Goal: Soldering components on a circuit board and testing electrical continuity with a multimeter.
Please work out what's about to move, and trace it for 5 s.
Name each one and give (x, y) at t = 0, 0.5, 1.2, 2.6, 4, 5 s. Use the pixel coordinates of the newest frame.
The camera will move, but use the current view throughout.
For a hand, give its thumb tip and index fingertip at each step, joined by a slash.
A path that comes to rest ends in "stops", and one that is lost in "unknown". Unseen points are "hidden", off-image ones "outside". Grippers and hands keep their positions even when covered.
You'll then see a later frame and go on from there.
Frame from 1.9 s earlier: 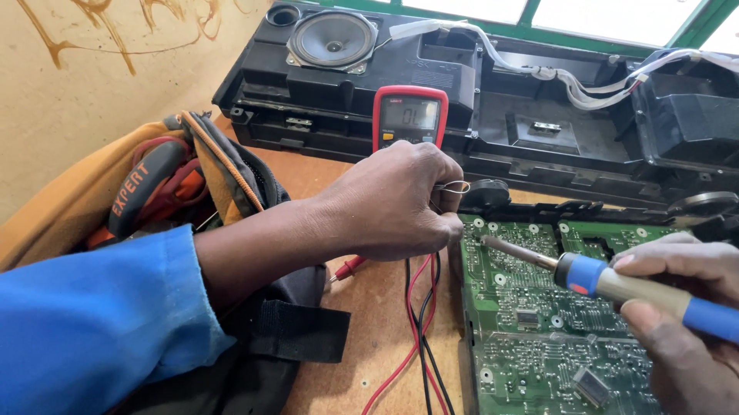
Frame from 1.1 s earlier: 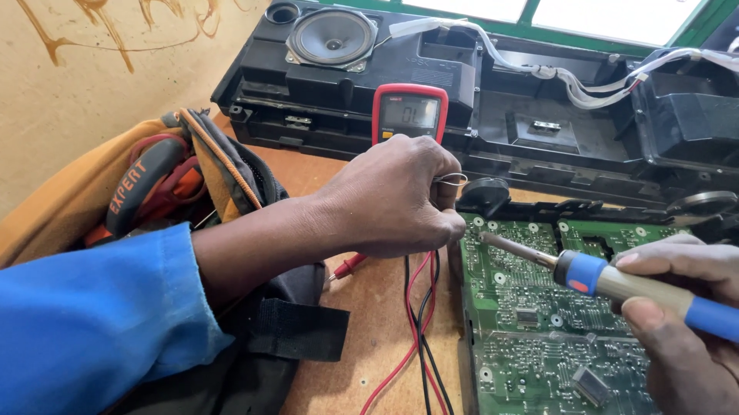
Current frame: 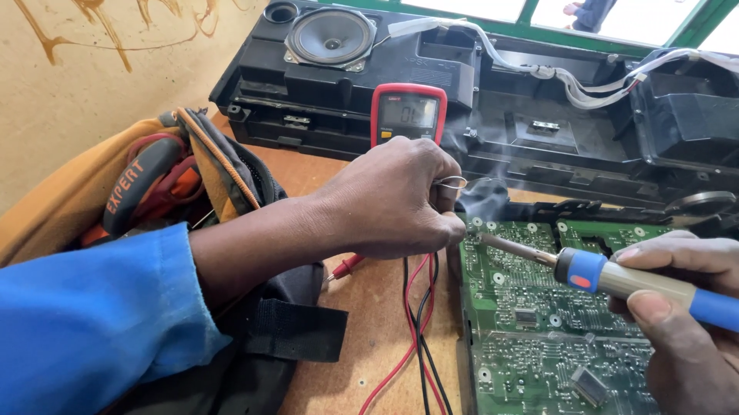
blue and grey soldering iron: (637, 287) (629, 292) (634, 282) (637, 306) stops
looped solder wire: (451, 184) (451, 185) (451, 186) (453, 199) stops
right hand: (643, 297)/(641, 259) (634, 301)/(631, 264) (640, 292)/(629, 257) (639, 319)/(638, 276) (639, 319)/(637, 274) (646, 314)/(640, 273)

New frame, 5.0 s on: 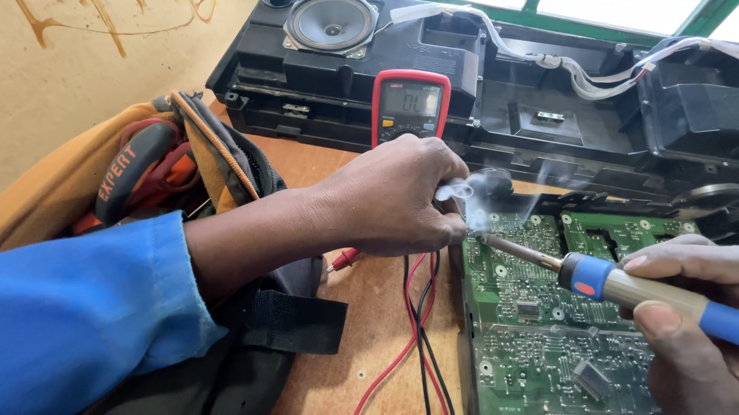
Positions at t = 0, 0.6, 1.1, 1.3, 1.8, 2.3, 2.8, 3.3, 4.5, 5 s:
blue and grey soldering iron: (643, 295) (653, 292) (665, 280) (665, 287) (660, 289) (660, 288) (661, 288) (656, 294) stops
looped solder wire: (454, 190) (454, 189) (455, 195) (458, 199) (457, 207) (457, 204) (457, 202) stops
left hand: (450, 219)/(422, 214) (446, 219)/(420, 218) (448, 229)/(429, 232) (454, 235)/(432, 236) (448, 238)/(432, 237) (452, 234)/(429, 233) (449, 233)/(426, 234) (446, 230)/(426, 232) (450, 236)/(428, 233) (452, 236)/(430, 233)
right hand: (651, 306)/(646, 265) (661, 304)/(657, 267) (683, 286)/(663, 257) (683, 294)/(661, 260) (674, 297)/(656, 264) (679, 301)/(658, 263) (676, 296)/(660, 262) (665, 309)/(655, 271) (666, 305)/(658, 267) (666, 305)/(661, 266)

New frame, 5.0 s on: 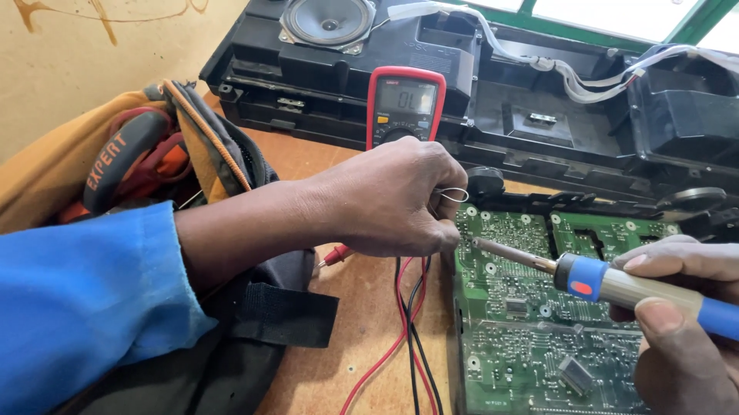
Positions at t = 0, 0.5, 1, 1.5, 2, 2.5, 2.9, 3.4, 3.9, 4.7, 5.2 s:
blue and grey soldering iron: (640, 293) (639, 293) (640, 293) (647, 288) (640, 283) (648, 267) (671, 258) (679, 257) (665, 266) (655, 291) (662, 299)
looped solder wire: (451, 195) (452, 195) (452, 196) (453, 196) (452, 194) (486, 214) (520, 293) (446, 229) (460, 254) (458, 262) (453, 252)
left hand: (445, 234)/(424, 231) (446, 232)/(426, 230) (445, 233)/(426, 230) (445, 232)/(423, 229) (449, 232)/(430, 229) (497, 236)/(465, 253) (513, 294)/(495, 332) (472, 251)/(460, 262) (468, 272)/(451, 281) (465, 275)/(448, 279) (460, 267)/(444, 275)
right hand: (652, 305)/(648, 268) (650, 304)/(649, 266) (656, 306)/(653, 270) (663, 297)/(653, 265) (652, 285)/(645, 255) (657, 264)/(643, 246) (686, 252)/(649, 236) (691, 251)/(660, 236) (679, 269)/(648, 242) (668, 302)/(633, 259) (667, 305)/(646, 267)

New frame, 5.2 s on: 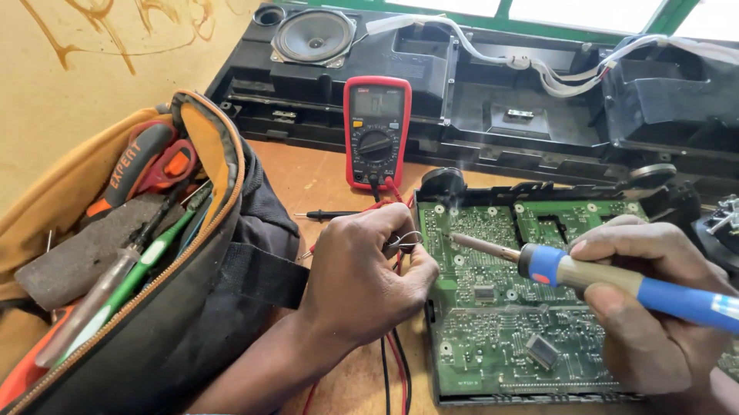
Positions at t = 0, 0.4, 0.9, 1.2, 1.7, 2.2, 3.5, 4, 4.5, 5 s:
blue and grey soldering iron: (597, 277) (578, 269) (568, 274) (567, 277) (569, 279) (570, 282) (577, 285) (574, 268) (585, 252) (587, 238)
looped solder wire: (405, 241) (405, 245) (405, 247) (406, 246) (406, 247) (404, 247) (400, 247) (373, 224) (349, 215) (364, 218)
left hand: (413, 255)/(396, 262) (414, 255)/(398, 262) (416, 256)/(399, 263) (413, 259)/(399, 264) (416, 257)/(399, 263) (416, 259)/(397, 267) (416, 257)/(395, 266) (407, 236)/(394, 251) (385, 215)/(377, 228) (394, 221)/(386, 232)
right hand: (598, 282)/(586, 248) (583, 271)/(564, 245) (569, 278)/(554, 251) (567, 286)/(551, 257) (568, 286)/(555, 255) (569, 291)/(553, 258) (576, 297)/(560, 262) (574, 274)/(558, 246) (596, 260)/(552, 231) (580, 252)/(569, 210)

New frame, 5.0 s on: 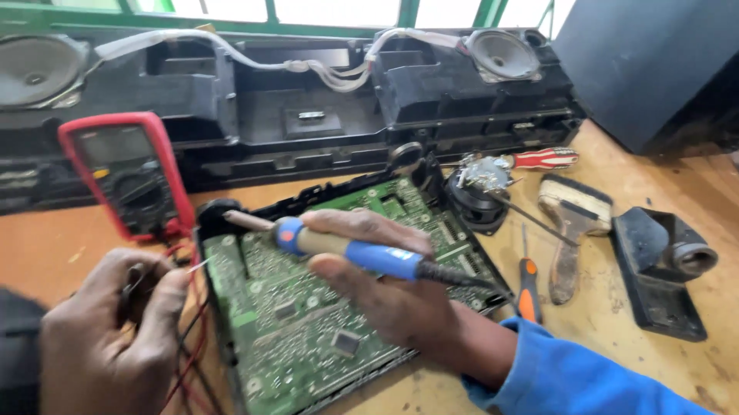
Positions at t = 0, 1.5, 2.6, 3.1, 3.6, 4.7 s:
blue and grey soldering iron: (326, 244) (338, 273) (326, 307) (332, 297) (329, 298) (337, 281)
looped solder wire: (136, 280) (175, 293) (181, 303) stops
left hand: (178, 271)/(174, 285) (194, 289)/(180, 308) (192, 304)/(179, 314) stops
right hand: (317, 261)/(309, 221) (320, 287)/(321, 256) (310, 326)/(304, 287) (317, 313)/(313, 280) (314, 316)/(309, 281) (322, 294)/(319, 263)

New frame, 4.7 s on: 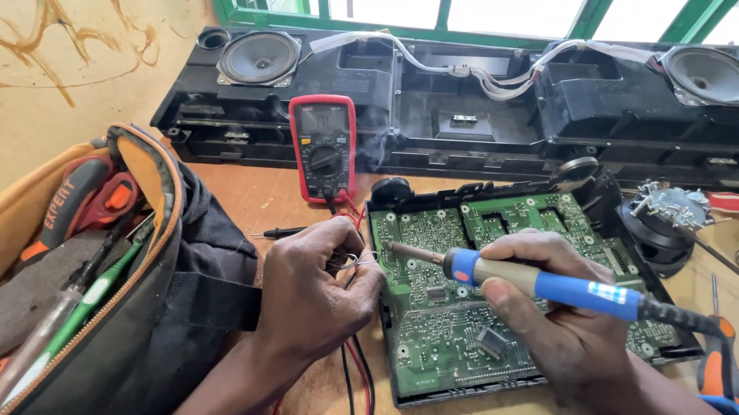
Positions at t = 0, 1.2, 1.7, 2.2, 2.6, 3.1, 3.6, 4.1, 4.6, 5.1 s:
blue and grey soldering iron: (506, 276) (511, 286) (508, 290) (509, 284) (504, 286) (505, 285) (503, 287) stops
looped solder wire: (356, 261) (360, 268) (360, 263) (357, 261) (358, 260) (356, 262) (357, 263) (355, 262) (344, 240) (348, 232)
left hand: (361, 265)/(352, 268) (377, 262)/(361, 275) (373, 263)/(361, 275) (373, 255)/(362, 271) (375, 257)/(362, 272) (374, 257)/(360, 270) (374, 259)/(363, 274) (374, 255)/(360, 268) (360, 231)/(359, 246) (359, 229)/(357, 245)
right hand: (491, 285)/(487, 255) (499, 293)/(495, 264) (495, 297)/(490, 266) (495, 293)/(494, 261) (488, 297)/(489, 263) (491, 296)/(487, 263) (490, 298)/(486, 266) stops

